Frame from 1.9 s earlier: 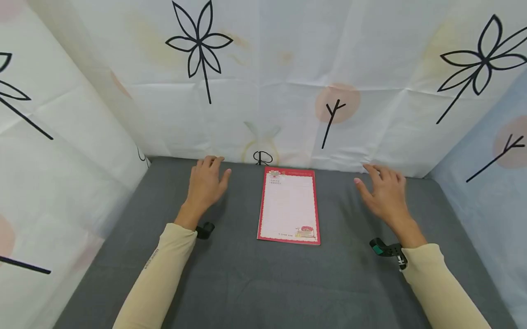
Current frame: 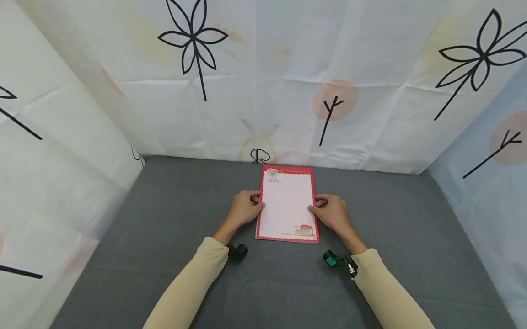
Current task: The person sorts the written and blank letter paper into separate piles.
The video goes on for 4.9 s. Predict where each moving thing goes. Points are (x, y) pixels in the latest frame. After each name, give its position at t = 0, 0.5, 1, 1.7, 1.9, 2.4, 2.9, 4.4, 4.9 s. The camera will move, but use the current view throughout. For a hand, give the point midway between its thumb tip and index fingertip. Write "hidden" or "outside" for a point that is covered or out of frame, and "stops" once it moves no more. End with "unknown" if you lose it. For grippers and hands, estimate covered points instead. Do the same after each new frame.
red-bordered letter paper: (287, 204) (288, 203) (286, 201) (287, 191) (285, 189) (272, 186) (253, 185) (220, 197) (219, 199)
left hand: (261, 199) (262, 198) (261, 195) (257, 188) (254, 186) (241, 182) (223, 179) (193, 188) (192, 190)
right hand: (312, 203) (312, 201) (312, 199) (316, 194) (314, 193) (301, 189) (281, 187) (245, 196) (242, 198)

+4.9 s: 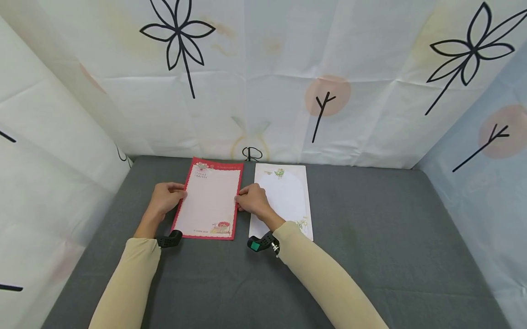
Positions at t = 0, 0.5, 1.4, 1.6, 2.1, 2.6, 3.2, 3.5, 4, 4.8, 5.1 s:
left hand: (182, 191) (181, 192) (203, 190) (214, 191) (236, 195) (248, 197) (252, 196) (252, 197) stops
right hand: (234, 197) (234, 198) (246, 191) (253, 191) (276, 190) (292, 192) (311, 194) (312, 197) (308, 201) stops

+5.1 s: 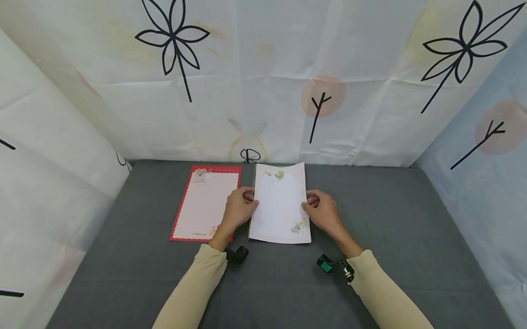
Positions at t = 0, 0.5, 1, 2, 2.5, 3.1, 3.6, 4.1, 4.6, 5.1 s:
white letter paper with leaf motifs: (280, 203) (280, 197) (284, 187) (311, 185) (330, 190) (347, 198) (352, 203) (353, 208) stops
left hand: (254, 196) (253, 194) (254, 189) (280, 187) (301, 191) (318, 198) (324, 203) stops
right hand: (304, 199) (306, 196) (312, 189) (341, 188) (361, 190) (378, 196) (382, 201) (382, 205) stops

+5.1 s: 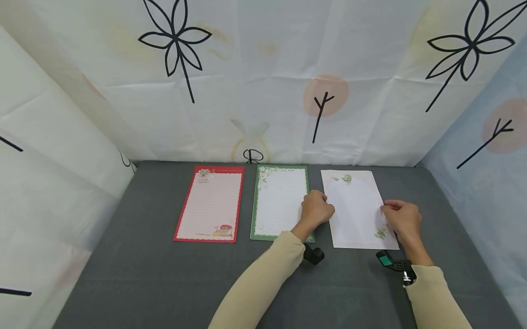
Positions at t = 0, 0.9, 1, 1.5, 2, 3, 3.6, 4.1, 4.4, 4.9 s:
left hand: (328, 207) (308, 194) (304, 193) (287, 191) (266, 191) (256, 196) stops
right hand: (386, 207) (353, 200) (348, 200) (327, 196) (314, 197) (306, 198) stops

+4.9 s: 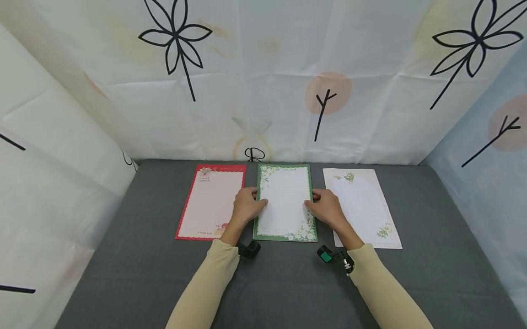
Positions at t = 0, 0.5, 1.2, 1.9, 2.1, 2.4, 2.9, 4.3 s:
green-bordered letter paper: (285, 202) (285, 202) (284, 202) (286, 202) (286, 202) (287, 202) (286, 199) (265, 188)
left hand: (260, 195) (259, 194) (259, 194) (259, 195) (259, 195) (259, 195) (259, 193) (236, 184)
right hand: (309, 196) (310, 194) (309, 196) (310, 196) (310, 196) (310, 196) (312, 195) (293, 188)

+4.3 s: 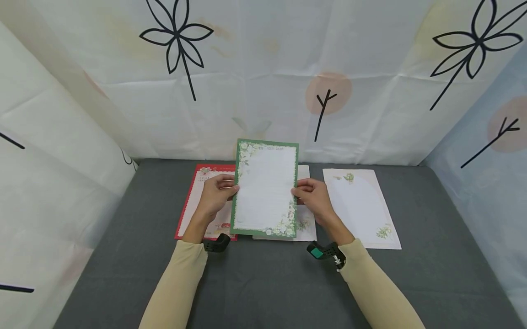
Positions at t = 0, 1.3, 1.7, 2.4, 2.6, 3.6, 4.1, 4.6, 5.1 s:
green-bordered letter paper: (265, 188) (223, 196) (217, 199) stops
left hand: (236, 183) (194, 190) (189, 192) (186, 194) (187, 194) (188, 194) (198, 190) (218, 189) (236, 190)
right hand: (293, 188) (249, 194) (243, 197) (238, 201) (237, 202) (239, 197) (243, 195) (255, 192) (272, 191)

